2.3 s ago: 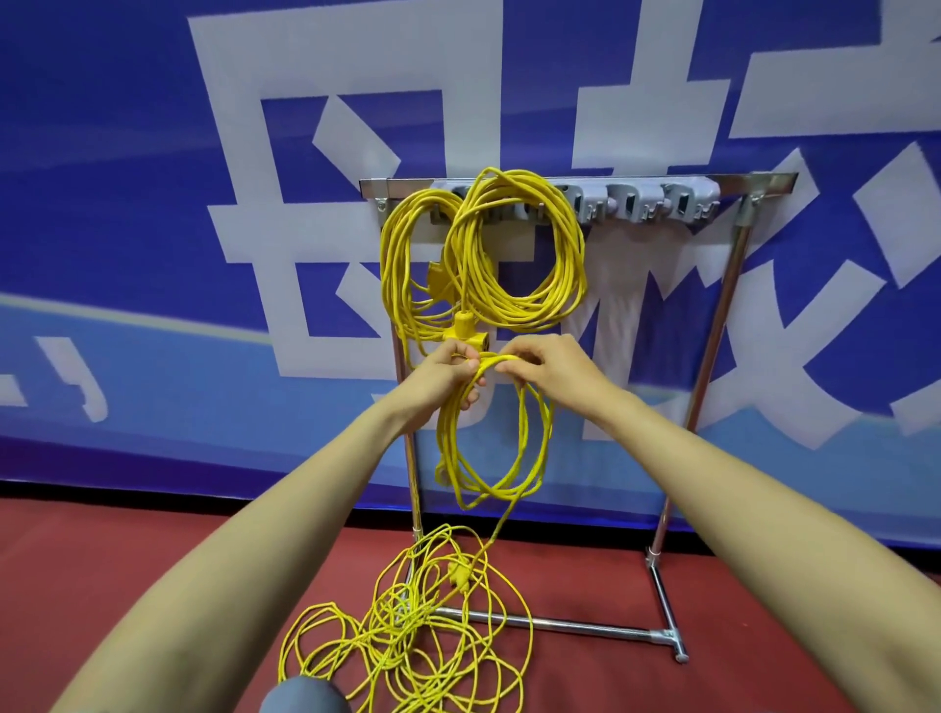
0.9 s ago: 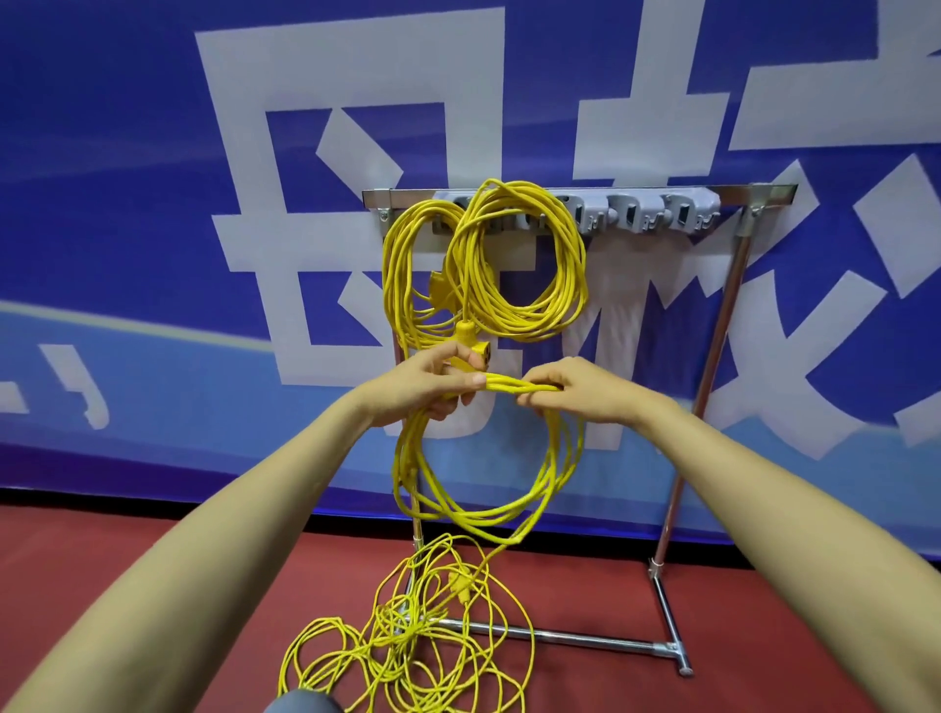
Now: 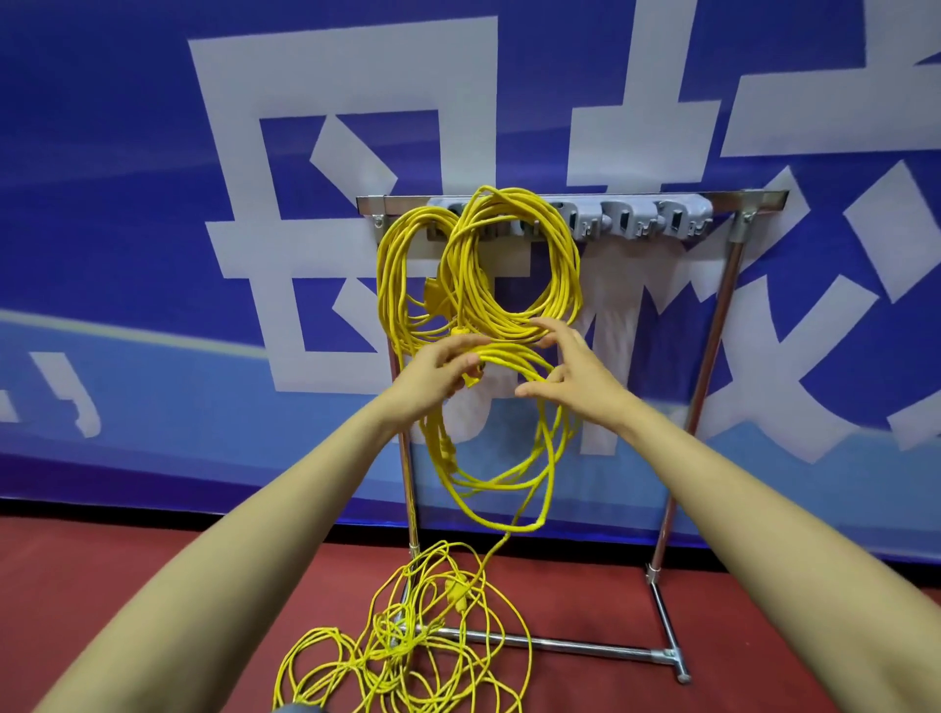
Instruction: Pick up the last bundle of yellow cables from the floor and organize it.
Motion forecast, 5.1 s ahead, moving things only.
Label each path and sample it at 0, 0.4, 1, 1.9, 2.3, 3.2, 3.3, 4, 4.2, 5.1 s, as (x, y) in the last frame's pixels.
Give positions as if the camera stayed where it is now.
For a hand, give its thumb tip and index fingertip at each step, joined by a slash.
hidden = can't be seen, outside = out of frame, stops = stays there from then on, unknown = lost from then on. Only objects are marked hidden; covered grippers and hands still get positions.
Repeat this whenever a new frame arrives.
yellow extension cable: (493, 441) (468, 397) (476, 482) (485, 473) (464, 478) (440, 471) (445, 474) (464, 447) (460, 444) (455, 531)
left hand: (476, 356)/(491, 342) (447, 291)/(459, 274) (469, 430)/(494, 432) (515, 400)/(509, 414) (438, 419)/(460, 414) (423, 415)/(436, 416) (419, 425)/(434, 423) (401, 392)/(413, 381) (421, 382)/(437, 377) (473, 472)/(487, 458)
right hand: (513, 388)/(522, 328) (496, 465)/(500, 465) (514, 337)/(518, 349) (496, 459)/(489, 446) (566, 404)/(556, 407) (521, 479)/(480, 493) (510, 480)/(483, 487) (549, 473)/(544, 475) (526, 471)/(510, 468) (540, 425)/(518, 429)

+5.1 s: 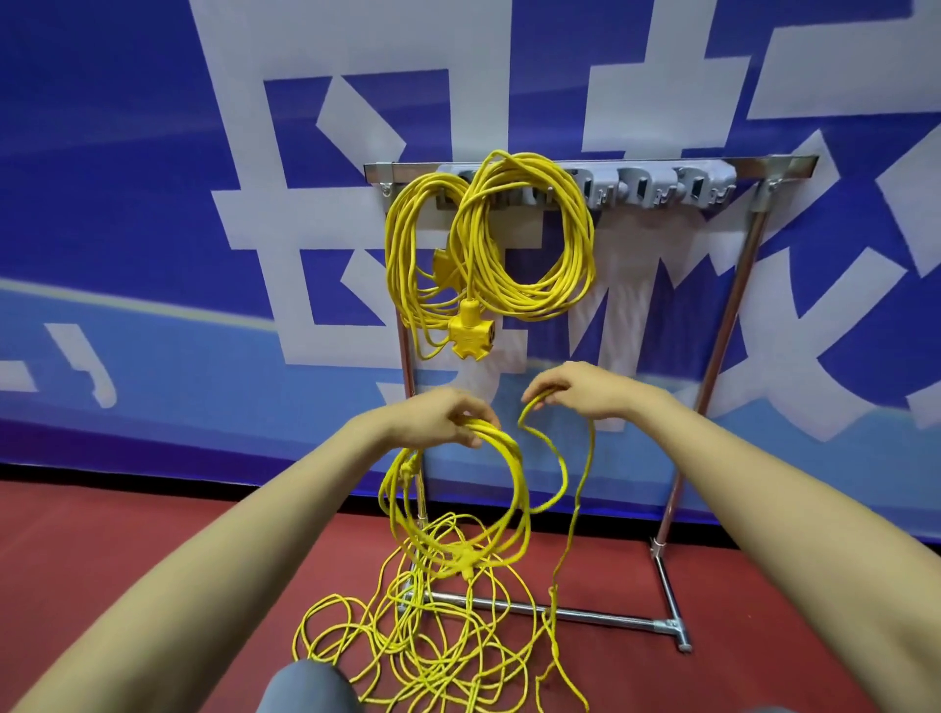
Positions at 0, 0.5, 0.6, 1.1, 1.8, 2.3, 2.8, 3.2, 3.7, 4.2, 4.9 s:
yellow extension cable: (463, 500) (517, 472) (529, 469) (474, 446) (512, 445) (499, 435) (482, 442) (498, 424) (490, 445) (508, 440) (489, 412)
left hand: (482, 442)/(495, 429) (508, 399)/(522, 384) (504, 385)/(518, 371) (460, 367)/(472, 353) (499, 375)/(502, 351) (477, 361)/(484, 345) (477, 379)/(478, 368) (484, 357)/(481, 342) (476, 369)/(469, 369) (478, 349)/(454, 349) (478, 351)/(470, 334)
right hand: (550, 398)/(527, 401) (525, 391)/(523, 386) (536, 398)/(533, 402) (562, 371)/(559, 369) (510, 343)/(530, 375) (538, 366)/(543, 417) (530, 351)/(523, 358) (517, 355)/(517, 346) (510, 366)/(514, 382) (519, 364)/(526, 374) (506, 415)/(525, 387)

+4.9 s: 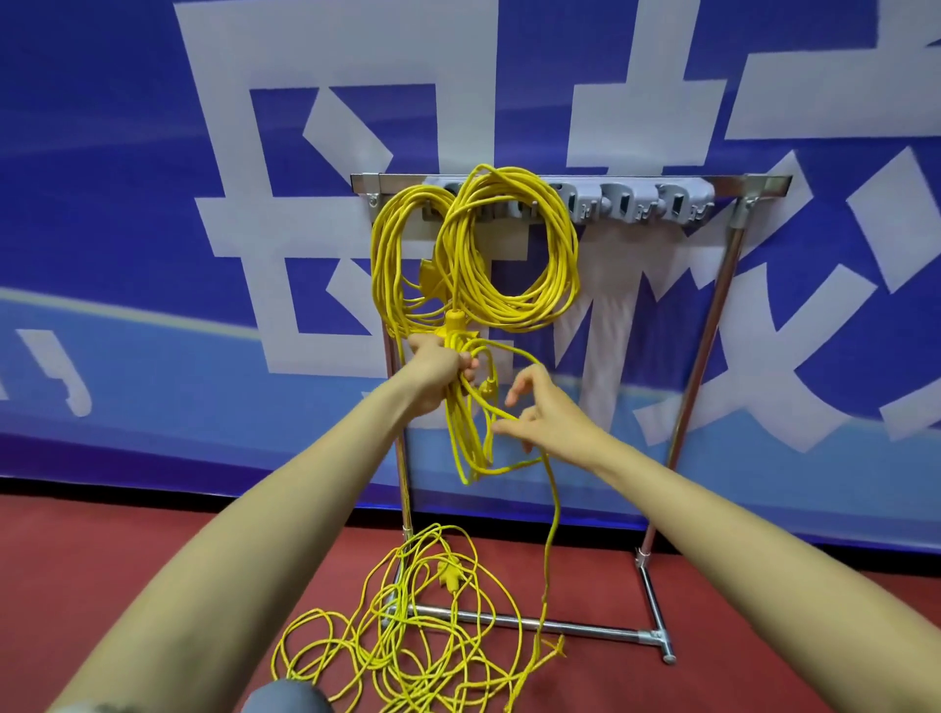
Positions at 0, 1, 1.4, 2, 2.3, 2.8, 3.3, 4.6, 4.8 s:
yellow extension cable: (473, 423) (485, 441) (480, 441) (479, 365) (478, 332) (458, 430) (483, 447) (459, 435) (460, 433)
left hand: (463, 362)/(455, 345) (474, 375)/(466, 357) (478, 374)/(463, 359) (449, 284)/(434, 286) (433, 246)/(437, 248) (460, 367)/(452, 357) (502, 402)/(502, 408) (467, 355)/(456, 378) (476, 348)/(448, 367)
right hand: (490, 427)/(510, 399) (523, 360)/(520, 357) (515, 359)/(509, 348) (468, 473)/(486, 479) (505, 513)/(509, 518) (543, 409)/(552, 423) (540, 356)/(532, 355) (532, 336)/(531, 350) (527, 358)/(537, 383)

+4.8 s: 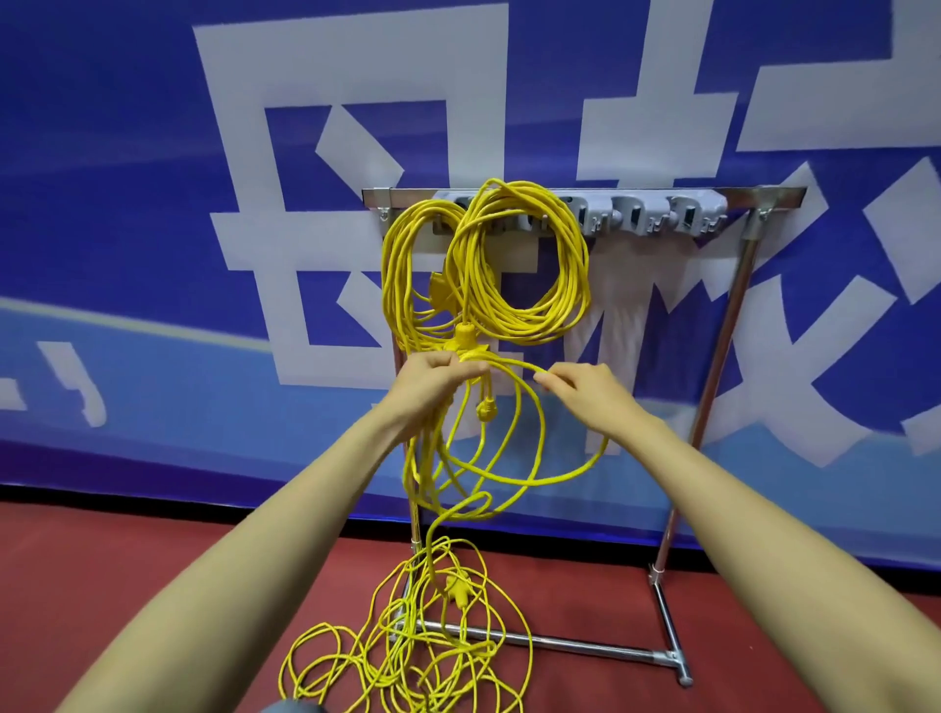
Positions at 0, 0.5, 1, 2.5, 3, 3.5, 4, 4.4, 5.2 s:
yellow extension cable: (470, 448) (462, 453) (480, 452) (472, 435) (487, 375) (482, 376) (496, 425) (508, 440) (499, 470)
left hand: (487, 363)/(459, 381) (499, 355)/(501, 367) (496, 384)/(492, 408) (458, 366)/(448, 315) (435, 315)/(450, 288) (418, 311)/(452, 279) (452, 377)/(479, 346) (449, 400)/(462, 374) (520, 414)/(501, 388)
right hand: (537, 373)/(548, 397) (479, 421)/(485, 437) (486, 371)/(480, 382) (497, 503)/(471, 502) (541, 494)/(536, 490) (563, 505)/(586, 521) (567, 425)/(563, 433) (576, 407)/(563, 416) (521, 428)/(525, 397)

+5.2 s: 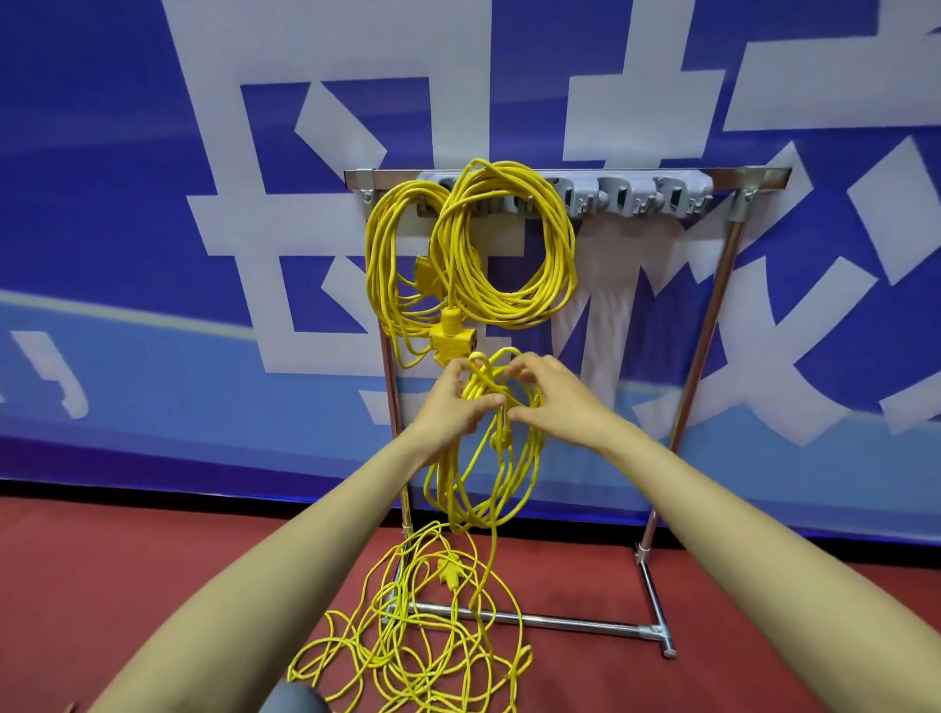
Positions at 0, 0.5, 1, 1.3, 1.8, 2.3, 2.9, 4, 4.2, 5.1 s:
yellow extension cable: (485, 453) (484, 447) (493, 446) (491, 454) (489, 435) (500, 453) (500, 464) (498, 443) (478, 436) (496, 386)
left hand: (505, 396)/(486, 371) (461, 397)/(449, 373) (485, 373)/(477, 368) (475, 403)/(478, 376) (485, 392)/(490, 362) (493, 384)/(511, 354) (506, 368)/(526, 363) (491, 370)/(501, 356) (484, 362)/(489, 345) (449, 320)/(456, 308)
right hand: (506, 411)/(510, 380) (529, 340)/(531, 369) (526, 341)/(530, 374) (531, 372)/(512, 358) (502, 421)/(526, 332) (527, 405)/(513, 392) (533, 396)/(517, 323) (515, 390)/(511, 344) (516, 410)/(521, 400) (483, 506)/(485, 507)

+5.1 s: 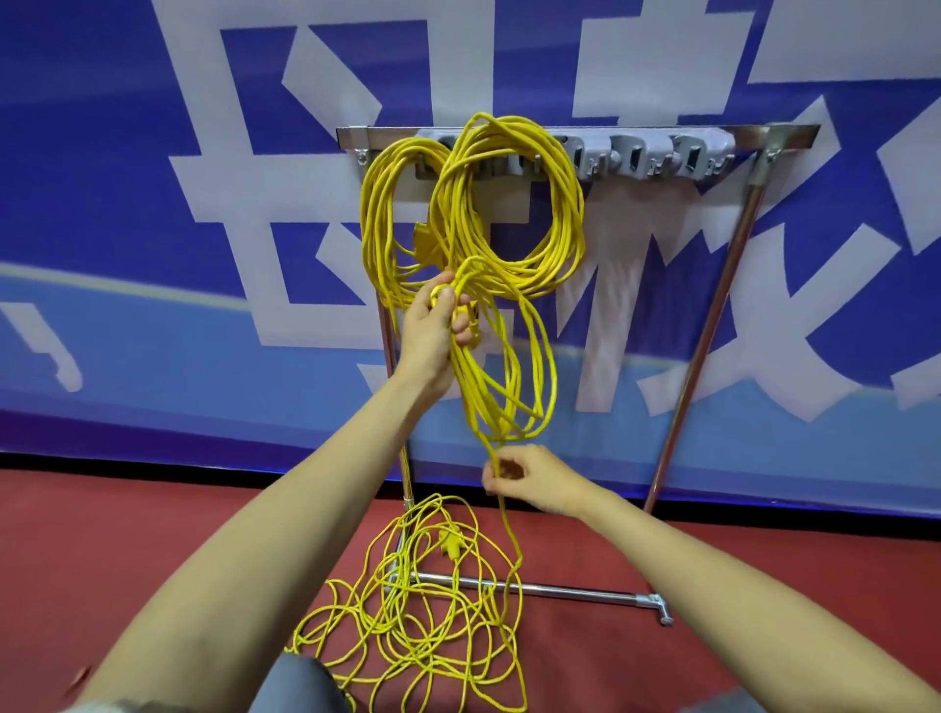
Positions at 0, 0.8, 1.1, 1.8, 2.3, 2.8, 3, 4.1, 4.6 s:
yellow extension cable: (500, 360) (487, 382) (473, 413) (510, 435) (483, 427) (464, 446) (458, 472) (473, 396) (486, 331)
left hand: (451, 290)/(458, 278) (437, 311)/(456, 301) (460, 347)/(477, 338) (512, 393)/(496, 368) (480, 368)/(459, 350) (466, 372)/(445, 357) (471, 393)/(449, 381) (442, 316)/(448, 321) (421, 223)/(436, 229)
right hand: (486, 482)/(488, 484) (566, 417)/(598, 451) (587, 403)/(583, 394) (541, 357)/(537, 355) (514, 426)/(517, 414) (545, 391)/(536, 396) (522, 373)/(521, 388) (482, 454)/(492, 439) (534, 462)/(531, 470)

